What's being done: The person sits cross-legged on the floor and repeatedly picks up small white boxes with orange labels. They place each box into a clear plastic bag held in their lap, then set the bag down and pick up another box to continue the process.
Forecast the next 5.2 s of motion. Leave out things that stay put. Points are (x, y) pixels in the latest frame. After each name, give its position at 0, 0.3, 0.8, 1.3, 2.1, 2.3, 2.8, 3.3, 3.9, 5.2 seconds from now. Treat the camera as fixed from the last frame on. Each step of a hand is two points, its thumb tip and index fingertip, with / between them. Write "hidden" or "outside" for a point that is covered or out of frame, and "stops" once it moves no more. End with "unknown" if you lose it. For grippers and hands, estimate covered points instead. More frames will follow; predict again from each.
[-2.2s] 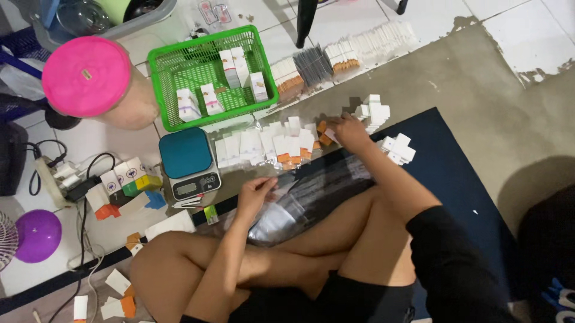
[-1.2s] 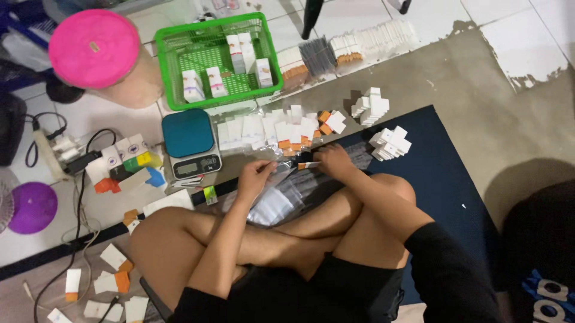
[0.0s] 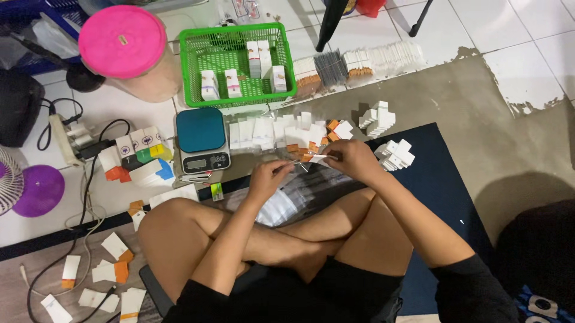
small white box with orange label: (314, 157) (314, 158) (314, 156) (322, 152) (318, 164) (316, 165) (312, 175) (302, 173) (289, 176) (287, 145)
small clear plastic bag: (297, 168) (298, 168) (299, 170) (303, 165) (301, 171) (302, 170) (304, 175) (300, 175) (288, 176) (287, 145)
left hand: (290, 167)/(291, 164) (290, 167)/(291, 164) (291, 170)/(293, 166) (293, 169)/(297, 166) (296, 171)/(293, 167) (297, 171)/(293, 167) (299, 175)/(297, 170) (294, 168)/(293, 167) (286, 164)/(284, 160) (288, 174)/(278, 182)
right hand: (329, 160)/(328, 156) (329, 161)/(328, 156) (329, 161)/(327, 156) (338, 159)/(337, 153) (335, 166)/(333, 161) (332, 168)/(330, 163) (326, 174)/(324, 171) (315, 161)/(315, 157) (296, 174)/(298, 164) (343, 131)/(346, 126)

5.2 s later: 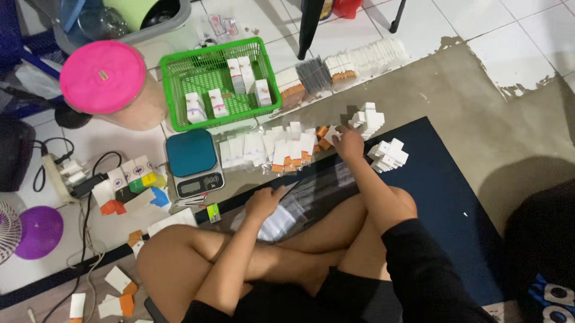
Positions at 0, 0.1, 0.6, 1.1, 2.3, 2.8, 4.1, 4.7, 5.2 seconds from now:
small white box with orange label: (330, 136) (329, 137) (320, 144) (280, 191) (286, 179) (290, 172) (291, 168) (289, 173) (285, 194)
small clear plastic bag: hidden hidden hidden hidden (264, 209) (270, 193) (260, 189) (266, 185) (272, 197)
left hand: (283, 187)/(275, 195) (282, 189)/(273, 197) (276, 191)/(268, 189) (274, 195)/(275, 191) (259, 208)/(258, 210) (265, 192)/(268, 187) (259, 179)/(262, 183) (264, 178)/(265, 179) (275, 188)/(273, 185)
right hand: (334, 137)/(336, 131) (333, 138)/(336, 131) (321, 151)/(324, 146) (289, 194)/(290, 190) (292, 181)/(293, 175) (295, 175)/(297, 170) (297, 172)/(299, 167) (295, 175)/(296, 172) (292, 190)/(291, 185)

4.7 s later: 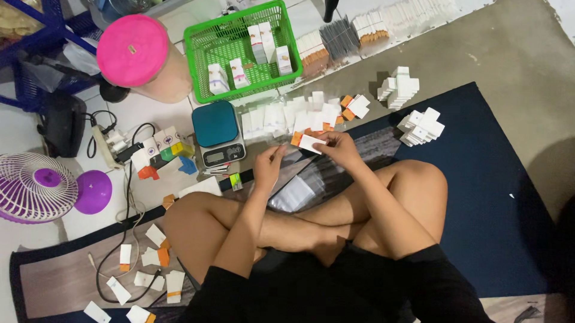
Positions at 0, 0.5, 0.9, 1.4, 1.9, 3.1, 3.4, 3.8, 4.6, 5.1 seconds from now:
small white box with orange label: (308, 143) (305, 164) (296, 160) (288, 172) (296, 157) (302, 129) stops
small clear plastic bag: (285, 154) (292, 167) (293, 164) (288, 172) (297, 156) (302, 129) stops
small clear plastic bag: hidden hidden hidden hidden hidden (294, 171) (298, 168) (296, 161) (300, 154) (301, 154)
left hand: (283, 147)/(284, 149) (295, 158)/(294, 155) (292, 155)/(291, 153) (291, 152)/(288, 150) (291, 157)/(288, 155) (288, 175)/(287, 173) (295, 173)/(294, 170) (293, 161)/(292, 162) (293, 153)/(295, 156) (293, 153)/(294, 156)
right hand: (314, 145)/(316, 142) (311, 161)/(311, 156) (304, 152)/(306, 147) (299, 162)/(299, 157) (309, 145)/(313, 134) (300, 165)/(299, 157) (300, 164)/(299, 158) (303, 155)/(303, 153) (362, 108)/(356, 99) (361, 113)/(361, 106)

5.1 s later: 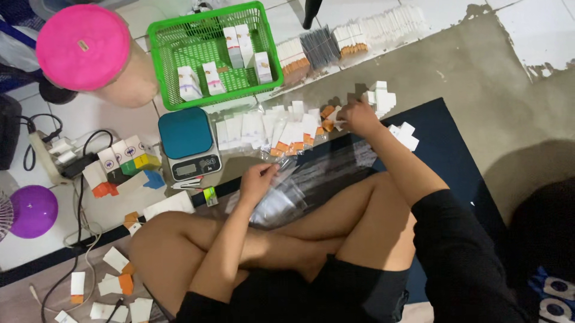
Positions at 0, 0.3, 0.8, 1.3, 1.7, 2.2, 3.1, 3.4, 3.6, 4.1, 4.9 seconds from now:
small white box with orange label: (337, 121) (318, 158) (315, 161) (317, 148) (308, 166) (292, 157) (278, 180) (296, 151) (300, 136) stops
small white box with orange label: hidden hidden hidden hidden hidden hidden hidden hidden hidden (333, 118) (306, 172)
small clear plastic bag: (284, 169) (284, 170) (284, 172) (289, 169) (290, 171) (289, 162) (278, 177) (294, 152) (300, 136) stops
left hand: (276, 168)/(276, 171) (277, 167)/(278, 170) (277, 171)/(277, 172) (283, 170)/(283, 167) (287, 173)/(286, 170) (282, 169)/(281, 167) (273, 165)/(267, 156) (272, 166)/(266, 166) (272, 192)/(267, 193) (261, 191)/(262, 194) (267, 179)/(266, 184)
right hand: (342, 126)/(342, 120) (324, 158)/(327, 152) (324, 164)/(322, 158) (326, 148)/(327, 143) (317, 162)/(316, 157) (304, 153)/(308, 148) (283, 176)/(286, 176) (298, 144)/(302, 145) (305, 126)/(311, 123) (330, 122)/(337, 115) (309, 175)/(309, 168)

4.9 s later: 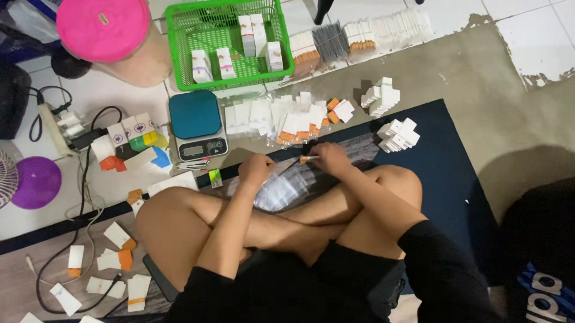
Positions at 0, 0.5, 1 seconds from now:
small clear plastic bag: (274, 173) (280, 169) (284, 167)

